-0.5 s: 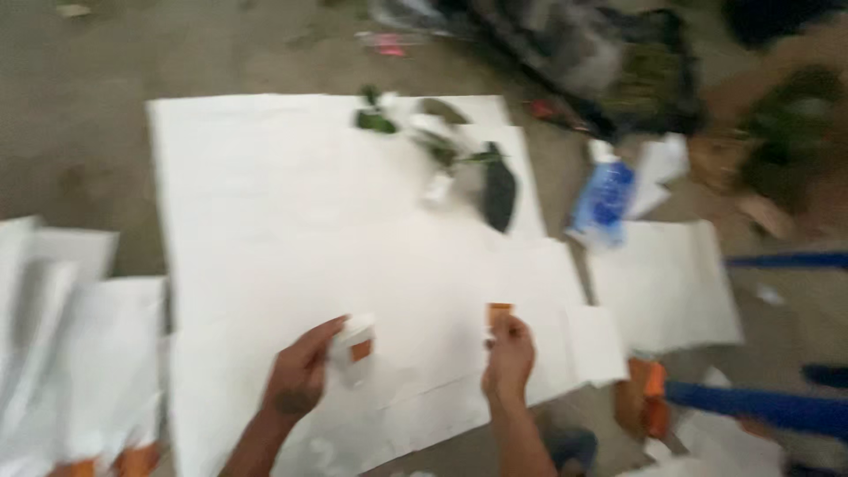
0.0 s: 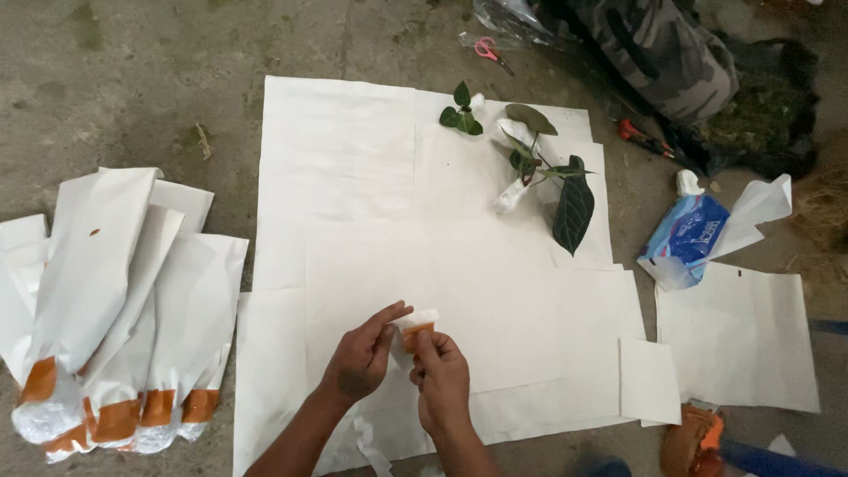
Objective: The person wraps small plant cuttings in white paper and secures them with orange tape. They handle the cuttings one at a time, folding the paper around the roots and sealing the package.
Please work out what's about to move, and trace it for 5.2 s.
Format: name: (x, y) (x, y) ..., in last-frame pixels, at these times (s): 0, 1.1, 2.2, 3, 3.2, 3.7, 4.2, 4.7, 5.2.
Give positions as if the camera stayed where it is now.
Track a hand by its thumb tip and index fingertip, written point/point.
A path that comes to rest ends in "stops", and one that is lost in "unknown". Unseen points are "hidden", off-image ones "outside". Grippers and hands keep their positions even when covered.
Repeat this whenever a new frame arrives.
small white paper-wrapped plant package: (411, 337) (408, 339) (398, 335) (373, 307) (370, 305) (379, 303) (385, 300) (395, 303) (399, 299)
piece of orange tape: (417, 335) (405, 335) (392, 332) (342, 290) (343, 290) (366, 283) (372, 275) (390, 275) (395, 273)
left hand: (391, 329)/(402, 304) (395, 326)/(400, 319) (377, 310)/(387, 308) (385, 333)/(387, 322) (385, 334)/(388, 327) (390, 338)/(392, 321) (386, 333)/(393, 325) (394, 335)/(400, 326) (396, 338)/(390, 330)
right hand: (425, 332)/(421, 340) (418, 327)/(422, 346) (406, 342)/(406, 323) (404, 344)/(414, 317) (404, 339)/(412, 320) (415, 329)/(411, 327) (412, 331)/(409, 325) (408, 330)/(406, 331) (407, 335)/(416, 337)

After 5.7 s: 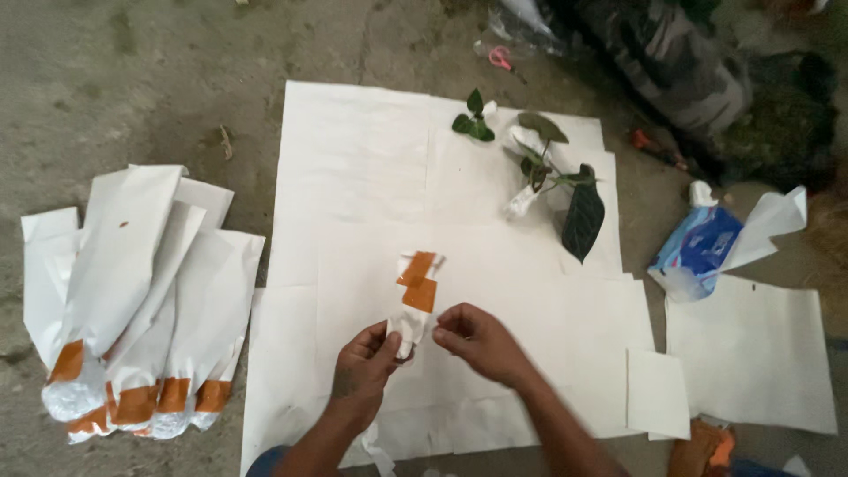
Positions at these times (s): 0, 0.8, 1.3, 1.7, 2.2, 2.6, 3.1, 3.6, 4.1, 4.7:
small white paper-wrapped plant package: (415, 302) (519, 374) (519, 374) (518, 366) (526, 358) (524, 356) (506, 361) (515, 368) (514, 369) (534, 364)
piece of orange tape: (417, 269) hidden hidden hidden (551, 350) hidden hidden hidden hidden (553, 356)
left hand: (396, 334)/(402, 327) (502, 363)/(498, 366) (497, 385)/(495, 371) (512, 392)/(511, 375) (504, 383)/(506, 371) (510, 375)/(505, 373) (507, 372)/(493, 358) (509, 373)/(504, 367) stops
right hand: (436, 334)/(440, 325) (526, 400)/(523, 361) (520, 391)/(521, 374) (520, 385)/(516, 364) (520, 383)/(519, 374) (519, 373)/(517, 366) (513, 365)/(500, 351) (521, 372)/(512, 371) (521, 376)/(523, 371) (565, 370)/(584, 348)

